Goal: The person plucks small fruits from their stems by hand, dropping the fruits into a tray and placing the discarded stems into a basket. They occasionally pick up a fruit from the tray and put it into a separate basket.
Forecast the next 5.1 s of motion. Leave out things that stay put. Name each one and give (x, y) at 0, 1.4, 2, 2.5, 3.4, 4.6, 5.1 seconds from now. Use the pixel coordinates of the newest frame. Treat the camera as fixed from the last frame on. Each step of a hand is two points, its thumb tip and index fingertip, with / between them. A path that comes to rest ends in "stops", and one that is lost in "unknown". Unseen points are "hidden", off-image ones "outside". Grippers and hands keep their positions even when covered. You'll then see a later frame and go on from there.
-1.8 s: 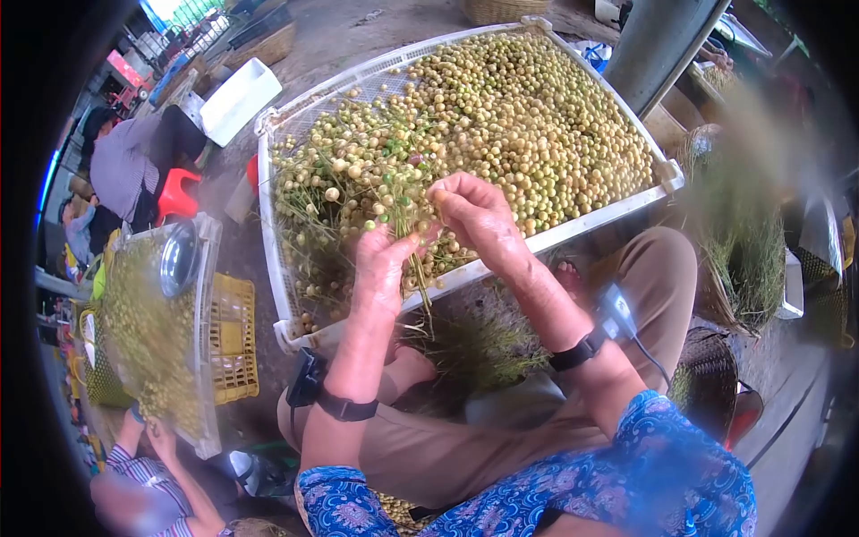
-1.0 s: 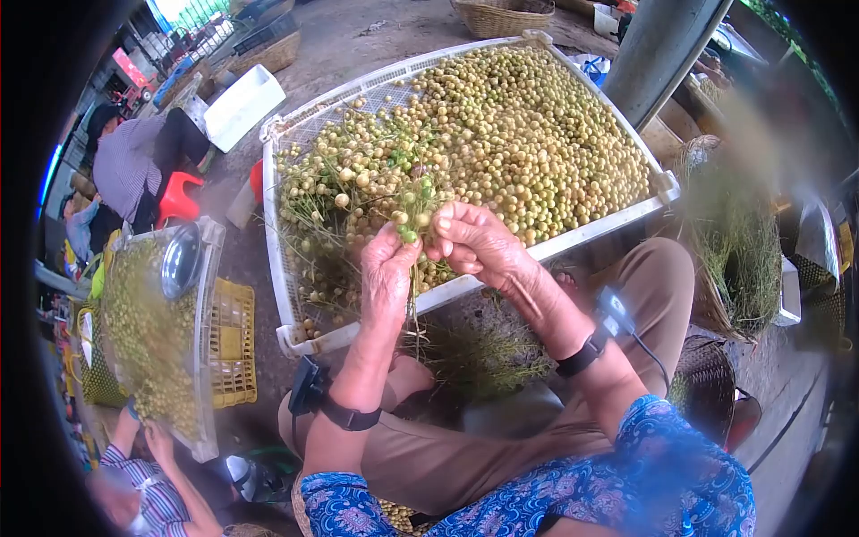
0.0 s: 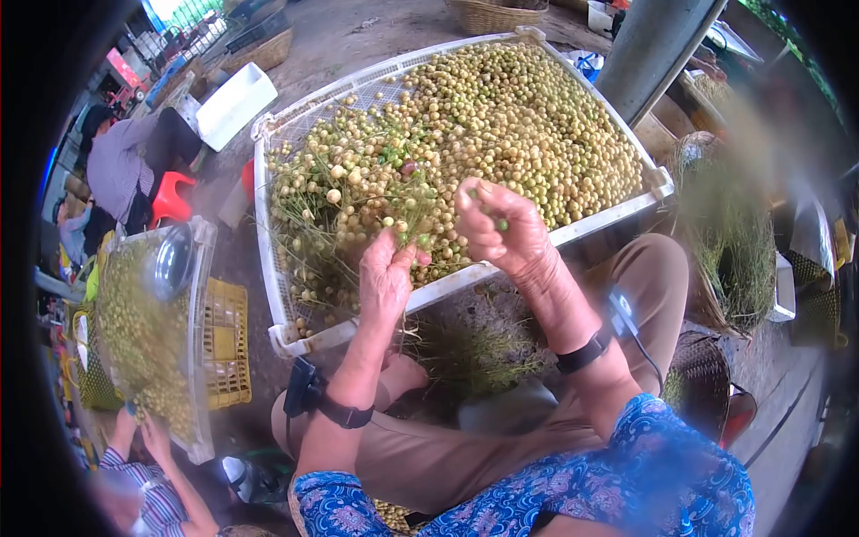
bunch of small fruits on stems: (409, 219) (412, 226) (417, 232) (388, 212) (319, 183) (392, 224) (399, 227)
handful of green fruits: (499, 224) (478, 277) hidden hidden hidden hidden hidden
left hand: (413, 246)/(418, 229) (411, 244)/(414, 241) (418, 257)/(413, 252) (374, 246)/(385, 225) (288, 203)/(311, 195) (367, 237)/(381, 241) (397, 245)/(397, 251)
right hand: (478, 186)/(459, 204) (456, 253)/(442, 267) (430, 254)/(441, 252) (504, 205)/(481, 216) (408, 184)/(398, 186) (447, 212)/(443, 206) (438, 234)/(447, 215)

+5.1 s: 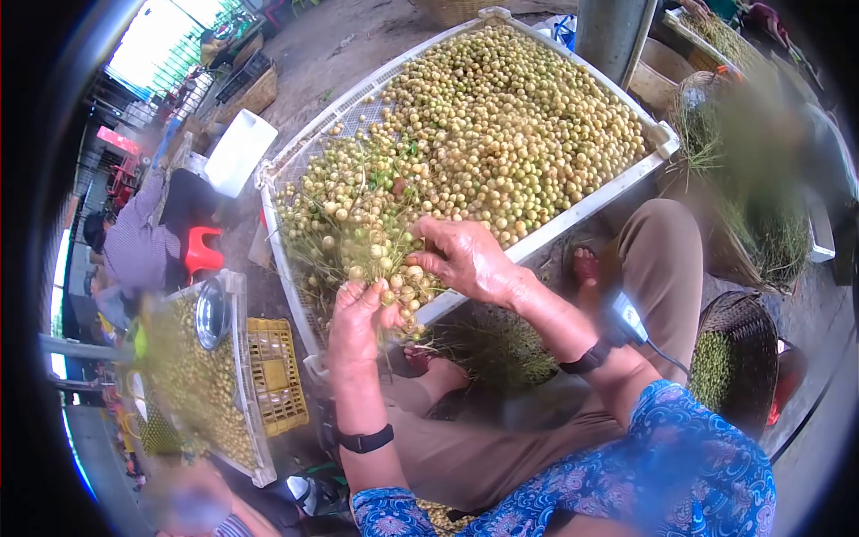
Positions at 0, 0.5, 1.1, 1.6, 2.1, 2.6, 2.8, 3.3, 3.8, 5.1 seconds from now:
bunch of small fruits on stems: (377, 262) (376, 256) (379, 258) (382, 277) (367, 312) (374, 287) (384, 283) (388, 287) (402, 294) (400, 308)
handful of green fruits: hidden hidden hidden hidden hidden hidden hidden (478, 250) hidden (447, 270)
left hand: (377, 280)/(380, 284) (381, 271)/(391, 274) (374, 270)/(389, 277) (377, 273)/(395, 288) (352, 299)/(371, 296) (366, 299)/(387, 287) (379, 300)/(393, 287) (379, 297)/(391, 294) (405, 309)/(417, 307) (372, 325)/(379, 294)
right hand: (416, 259)/(422, 238) (419, 251)/(431, 244) (404, 245)/(414, 246) (454, 216)/(445, 224) (393, 266)/(387, 259) (403, 245)/(401, 252) (413, 249)/(415, 262) (459, 225)/(449, 243) (424, 266)/(437, 274) (422, 245)/(416, 258)

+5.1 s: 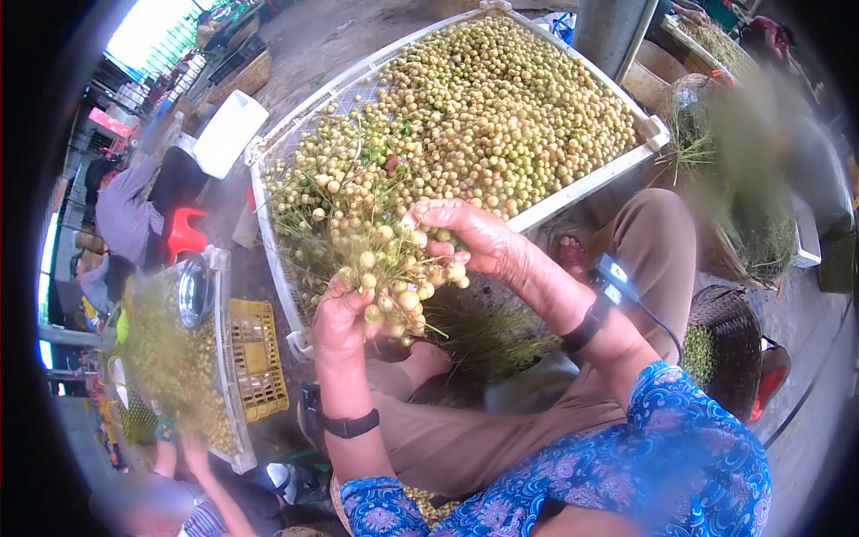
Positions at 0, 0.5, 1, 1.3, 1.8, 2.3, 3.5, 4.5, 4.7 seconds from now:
bunch of small fruits on stems: (392, 273) (390, 270) (394, 271) (404, 274) (403, 292) (412, 289) (416, 246) (401, 174) (415, 172)
handful of green fruits: (442, 236) hidden hidden hidden (466, 239) (482, 234) hidden hidden hidden
left hand: (363, 288)/(371, 258) (363, 273)/(360, 247) (371, 277)/(375, 247) (380, 289)/(389, 251) (374, 308)/(380, 274) (388, 296)/(399, 267) (393, 242)/(405, 242) (389, 180)/(402, 190) (405, 172)/(413, 181)
right hand: (418, 210)/(410, 224) (398, 243)/(381, 239) (397, 248)/(384, 241) (415, 246)/(410, 255) (454, 214)/(435, 237) (464, 202)/(457, 223) (724, 281)/(729, 266) (434, 166)/(427, 162) (458, 152)/(456, 147)

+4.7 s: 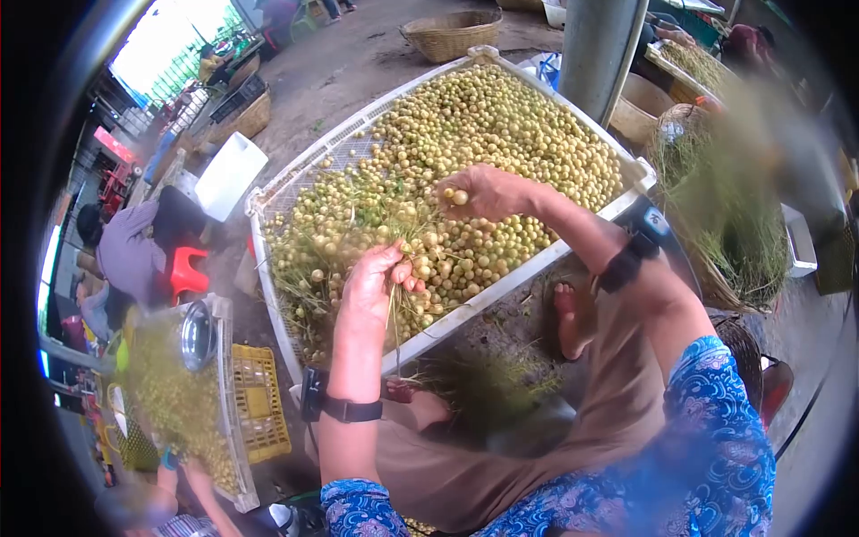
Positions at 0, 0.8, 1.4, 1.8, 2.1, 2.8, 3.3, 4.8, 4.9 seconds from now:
bunch of small fruits on stems: (407, 242) (403, 248) (410, 265) (398, 263) (401, 259) (410, 272) stops
left hand: (397, 241)/(404, 250) (383, 245)/(396, 256) (396, 263)/(404, 273) (380, 265)/(395, 268) (379, 258)/(403, 260) (396, 286)/(394, 289) (398, 286)/(401, 284) (403, 276)/(415, 275) (401, 275)/(414, 277)
right hand: (447, 218)/(445, 213) (433, 215)/(426, 227) (444, 206)/(438, 191) (459, 173)/(427, 157) (411, 229)/(397, 229) (448, 242)/(436, 230) (451, 224)/(443, 218) (423, 256)/(415, 254) (420, 258)/(414, 254)

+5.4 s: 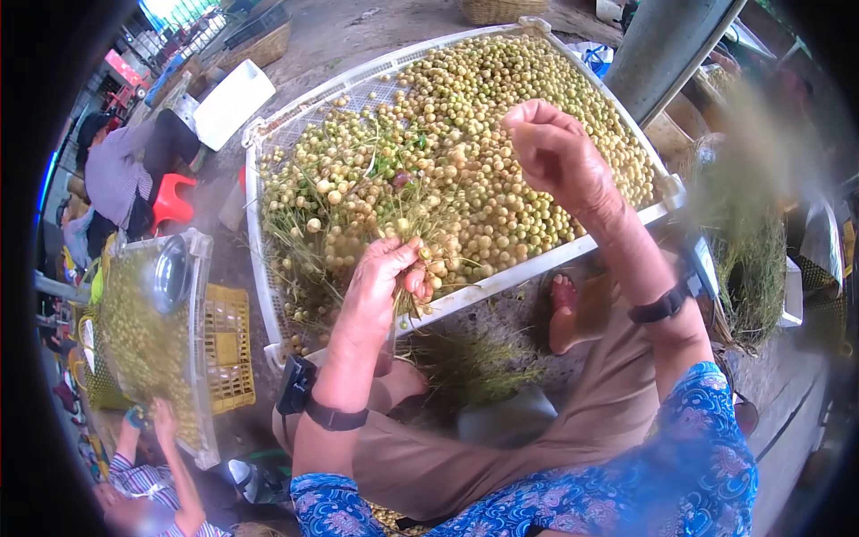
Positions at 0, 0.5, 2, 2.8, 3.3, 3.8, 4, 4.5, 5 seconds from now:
bunch of small fruits on stems: (421, 244) (423, 232) (419, 241) (435, 259) (453, 271) (470, 283) (469, 302) (466, 306) (414, 301)
left hand: (418, 243)/(425, 252) (433, 248)/(438, 253) (426, 249)/(426, 271) (443, 268)/(434, 283) (450, 282)/(439, 282) (457, 289)/(451, 300) (456, 302)/(453, 314) (449, 306)/(452, 317) (407, 297)/(400, 259)
right hand: (512, 140)/(505, 133) (450, 233)/(459, 205) (480, 203)/(468, 194) (465, 213)/(457, 218) (454, 211)/(460, 211) (455, 241)/(456, 252) (453, 256)/(458, 260) (461, 284)/(458, 284) (442, 266)/(425, 264)

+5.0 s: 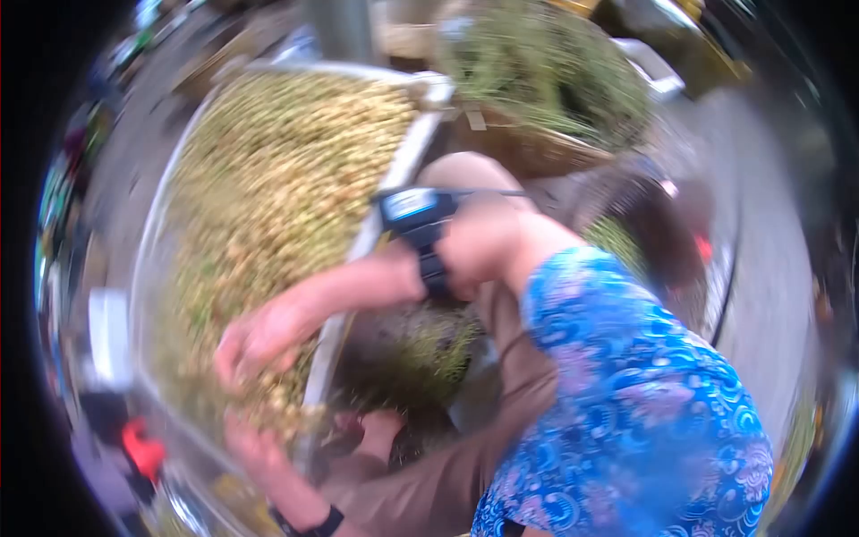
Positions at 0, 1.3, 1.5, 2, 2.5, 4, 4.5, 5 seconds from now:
bunch of small fruits on stems: (275, 409) (229, 421) (226, 413) (221, 433) hidden hidden hidden hidden
phone in a red case: hidden (601, 307) (601, 307) (601, 307) (600, 319) hidden hidden (705, 234)
left hand: (263, 416)/(243, 388) (400, 417)/(390, 418) (399, 413)/(390, 415) stops
right hand: (245, 389)/(239, 394) (622, 153)/(597, 148) (648, 209)/(635, 204) (618, 316)/(602, 290) (608, 328)/(591, 305) unknown

